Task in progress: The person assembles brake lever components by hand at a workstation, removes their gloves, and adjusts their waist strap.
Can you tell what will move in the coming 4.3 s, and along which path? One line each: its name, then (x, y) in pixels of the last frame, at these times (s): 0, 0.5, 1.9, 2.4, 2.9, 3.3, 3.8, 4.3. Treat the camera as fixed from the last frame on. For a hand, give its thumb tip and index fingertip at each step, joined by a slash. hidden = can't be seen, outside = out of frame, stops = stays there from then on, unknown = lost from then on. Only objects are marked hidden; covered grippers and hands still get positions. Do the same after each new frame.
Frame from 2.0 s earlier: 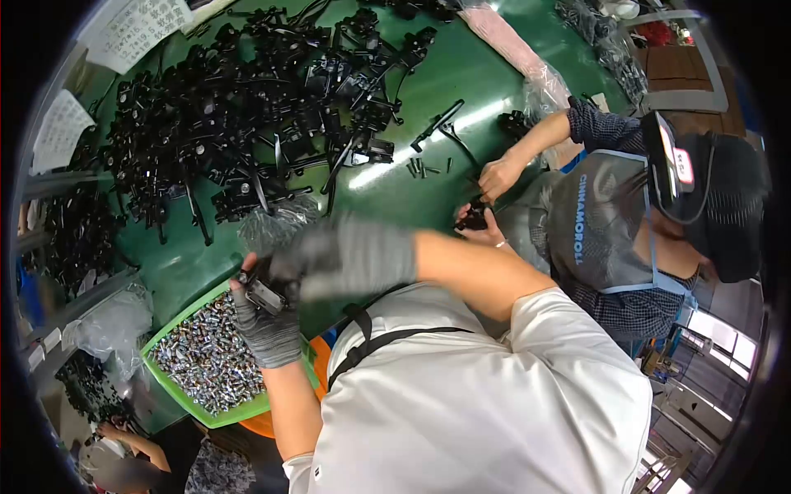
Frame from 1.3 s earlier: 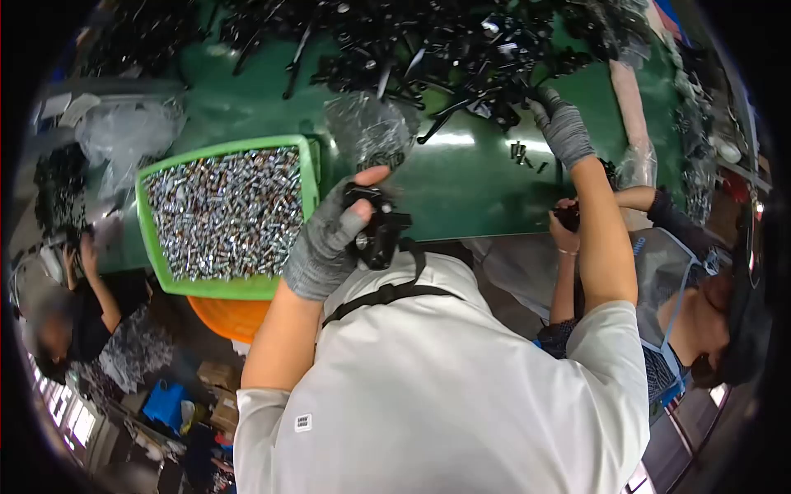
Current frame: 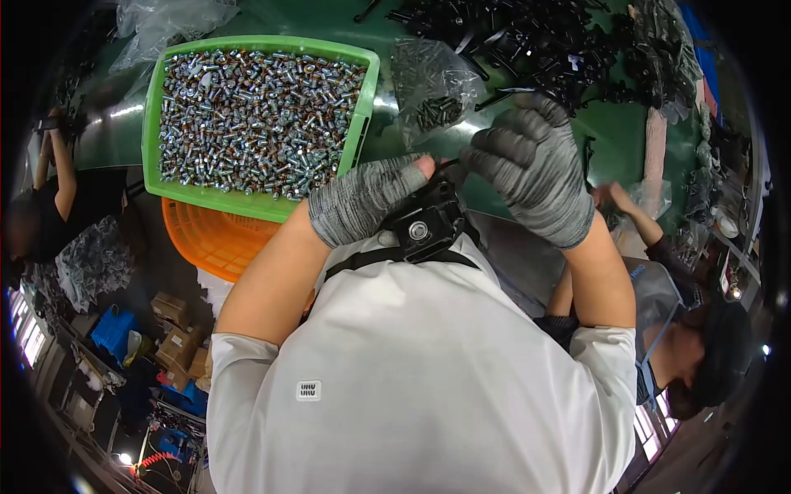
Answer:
black brake lever housing: (426, 222) (385, 216) (418, 222) (403, 244) (408, 225) (409, 219) (443, 142) outside
black brake lever blade: (476, 151) (424, 120) (520, 103) (540, 163) (551, 207) (555, 202) (557, 148) hidden
left hand: (434, 159)/(452, 183) (373, 161)/(411, 174) (404, 164)/(437, 163) (417, 216)/(418, 205) (427, 202)/(416, 189) (434, 196)/(422, 182) (430, 104)/(425, 120) (387, 109)/(390, 112)
right hand: (489, 169)/(468, 155) (465, 125)/(465, 113) (442, 198)/(444, 184) (471, 207)/(471, 198) (476, 211)/(475, 203) (489, 218)/(487, 203) (496, 158)/(501, 145) outside

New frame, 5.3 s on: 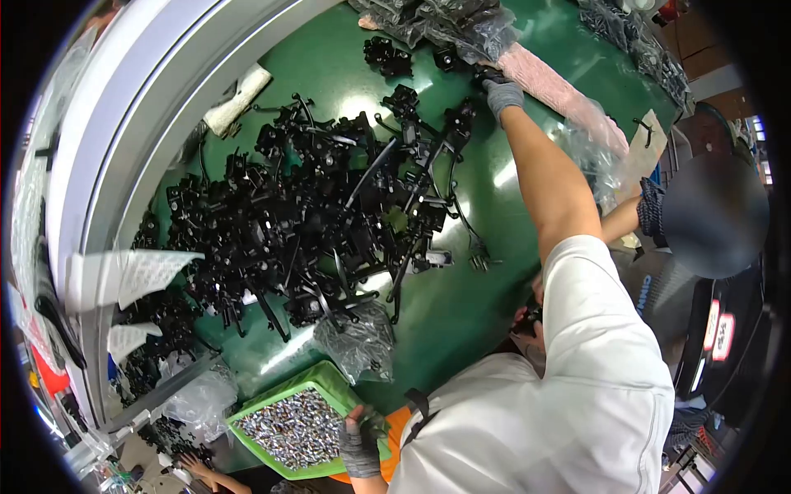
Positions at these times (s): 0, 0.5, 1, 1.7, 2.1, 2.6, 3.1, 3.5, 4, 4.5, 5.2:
black brake lever housing: (486, 77) (406, 241) (375, 424) (384, 474) (393, 474) (395, 480) (388, 475) (387, 481) (388, 470) (394, 479) (388, 491)
black brake lever blade: hidden hidden hidden (448, 349) (380, 457) (387, 450) (358, 426) (346, 441) (345, 433) (351, 444) (402, 461)
left hand: (346, 423)/(360, 408) (330, 424)/(330, 379) (338, 422)/(372, 399) (357, 475)/(385, 437) (337, 462)/(398, 436) (371, 466)/(405, 452) (356, 472)/(390, 444) (351, 477)/(382, 448) (352, 467)/(384, 440) (360, 473)/(391, 447) (387, 481)/(387, 462)
right hand: (482, 81)/(489, 78) (437, 233)/(420, 233) (435, 293)/(435, 277) (442, 325)/(446, 313) (389, 448)/(365, 430) (380, 450)/(371, 430) (477, 294)/(485, 276) (482, 283)/(478, 269) (392, 441)/(385, 431) (388, 473)/(375, 476) (399, 472)/(380, 467)

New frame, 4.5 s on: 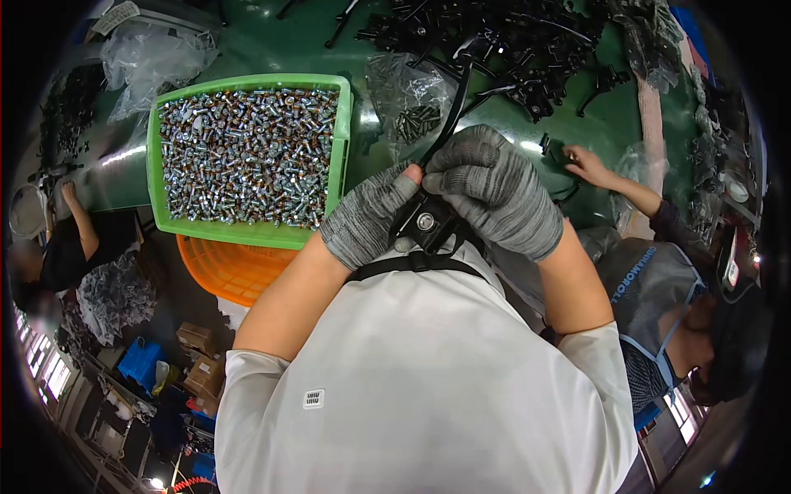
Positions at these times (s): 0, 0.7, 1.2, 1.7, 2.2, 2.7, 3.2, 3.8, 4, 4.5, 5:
black brake lever housing: (430, 220) (384, 249) (422, 79) outside outside hidden hidden hidden hidden hidden hidden
black brake lever blade: (455, 109) (469, 192) (488, 104) outside outside hidden hidden hidden hidden hidden hidden
black brake lever housing: hidden hidden hidden hidden hidden hidden hidden (503, 48) (471, 77) (495, 75) (482, 107)
left hand: (421, 162)/(451, 171) (416, 218)/(407, 201) (338, 111)/(363, 110) (319, 171)/(339, 157) (337, 150)/(350, 149) (353, 180)/(362, 177) (429, 98)/(421, 95) (455, 3)/(518, 38) (424, 44)/(472, 57) (471, 60)/(486, 57) (456, 71)/(490, 85)
right hand: (453, 191)/(440, 180) (449, 209)/(428, 185) (486, 107)/(486, 101) (546, 7)/(547, 3) outside (609, 10)/(610, 9) outside outside outside outside (569, 13)/(556, 21)

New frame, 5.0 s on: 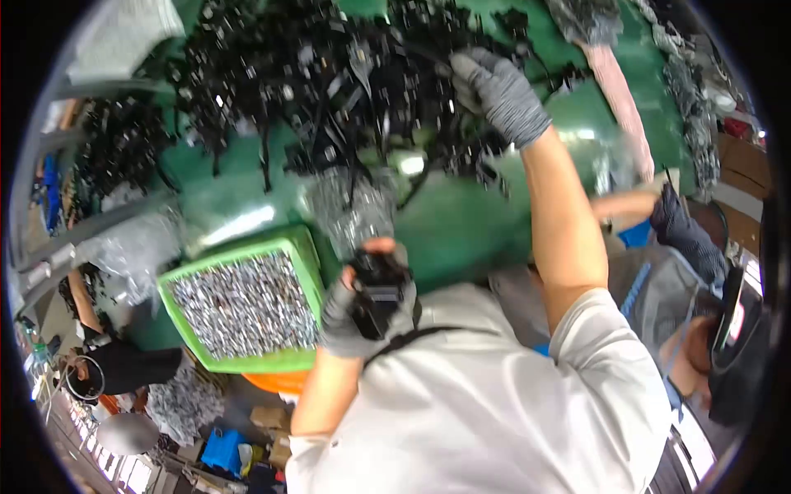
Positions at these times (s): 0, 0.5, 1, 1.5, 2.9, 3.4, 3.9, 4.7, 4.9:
black brake lever housing: (377, 290) (385, 329) (385, 351) (346, 340) (378, 337) (370, 359) (359, 357) (426, 46) (432, 51)
black brake lever blade: (429, 57) (421, 235) (408, 286) (342, 247) (347, 243) (388, 279) (394, 287) (429, 95) (431, 100)
left hand: (336, 278)/(385, 243) (282, 335)/(367, 309) (328, 365)/(376, 356) (304, 343)/(344, 325) (331, 380)/(346, 345) (327, 384)/(366, 374) (358, 376)/(357, 353) (373, 255)/(332, 244) (349, 239)/(342, 249)
right hand: (452, 61)/(445, 78) (408, 286)/(389, 279) (398, 341)/(371, 334) (382, 268)/(371, 258) (339, 384)/(332, 379) (359, 377)/(335, 367) (379, 371)/(367, 361) (410, 71)/(424, 56) (410, 216)/(416, 192)

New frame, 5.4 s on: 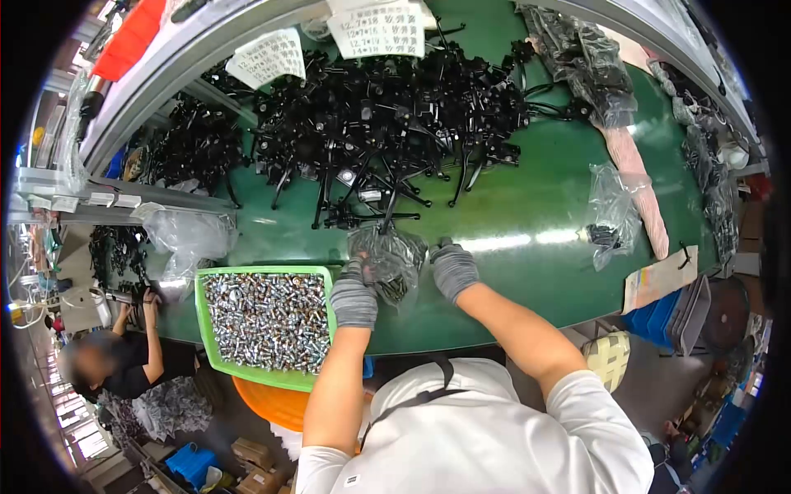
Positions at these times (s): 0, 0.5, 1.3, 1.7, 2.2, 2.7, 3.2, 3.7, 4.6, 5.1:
clear plastic bag of dark screws: (388, 259) (368, 257) (380, 272) (380, 268) (371, 251) (376, 215) (397, 16) hidden hidden hidden
left hand: (368, 268)/(360, 253) (365, 271)/(357, 249) (360, 266)/(363, 256) (361, 268)/(364, 263) (360, 256)/(360, 254) (344, 208)/(340, 185) (390, 261)/(388, 257) (376, 235)/(399, 227) (556, 389)/(567, 380) (644, 383)/(638, 393)
right hand: (440, 260)/(439, 256) (433, 266)/(439, 243) (418, 284)/(424, 278) (451, 260)/(455, 248) (378, 283)/(388, 262) (401, 206)/(403, 193) (398, 5)/outside (407, 130)/(408, 121) (580, 346)/(571, 343) (627, 386)/(626, 380)

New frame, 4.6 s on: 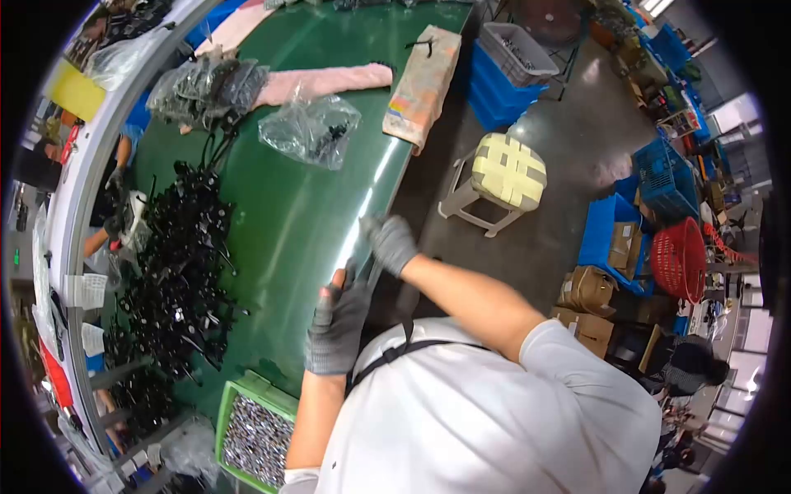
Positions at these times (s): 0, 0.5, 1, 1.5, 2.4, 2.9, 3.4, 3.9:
left hand: (322, 290)/(349, 265) (448, 153)/(471, 160) (462, 66)/(485, 88) (431, 41)/(435, 52) (411, 50)/(414, 51) (397, 64)/(396, 67) (368, 64)/(377, 76) (370, 55)/(380, 66)
right hand: (360, 225)/(364, 230) (454, 174)/(453, 171) (479, 97)/(477, 103) (439, 54)/(442, 62) (410, 49)/(410, 57) (394, 46)/(390, 52) (401, 50)/(393, 60) (400, 43)/(390, 53)

